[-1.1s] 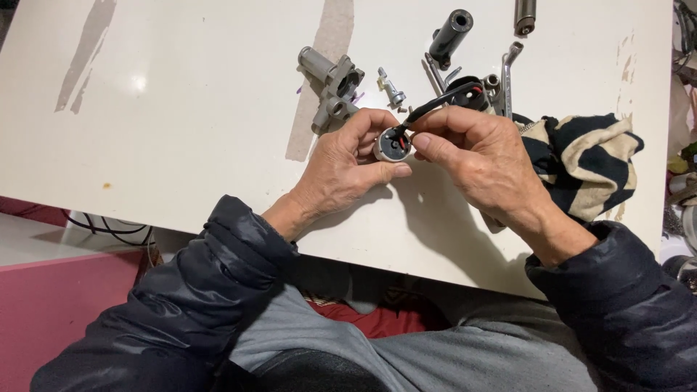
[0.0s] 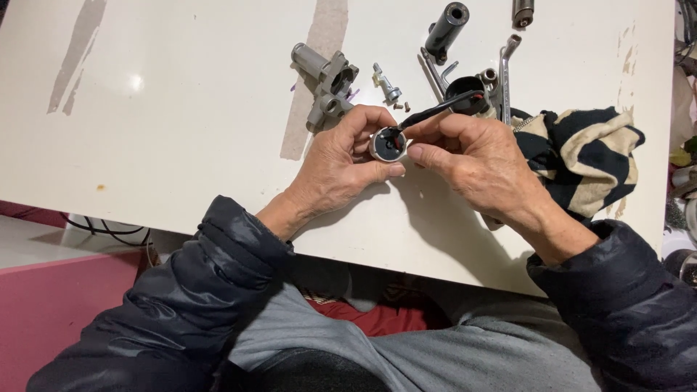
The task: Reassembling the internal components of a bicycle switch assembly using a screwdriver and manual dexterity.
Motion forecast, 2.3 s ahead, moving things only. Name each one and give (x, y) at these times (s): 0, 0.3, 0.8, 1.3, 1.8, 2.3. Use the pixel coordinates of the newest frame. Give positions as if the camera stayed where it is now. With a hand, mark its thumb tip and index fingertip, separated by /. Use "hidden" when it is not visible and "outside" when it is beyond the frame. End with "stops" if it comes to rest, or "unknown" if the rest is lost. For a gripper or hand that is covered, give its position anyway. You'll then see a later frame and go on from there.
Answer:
right hand: (414, 152)/(410, 138) (414, 151)/(407, 141) (417, 151)/(405, 140) (424, 164)/(412, 139) (458, 297)/(476, 237) (461, 266)/(473, 261)

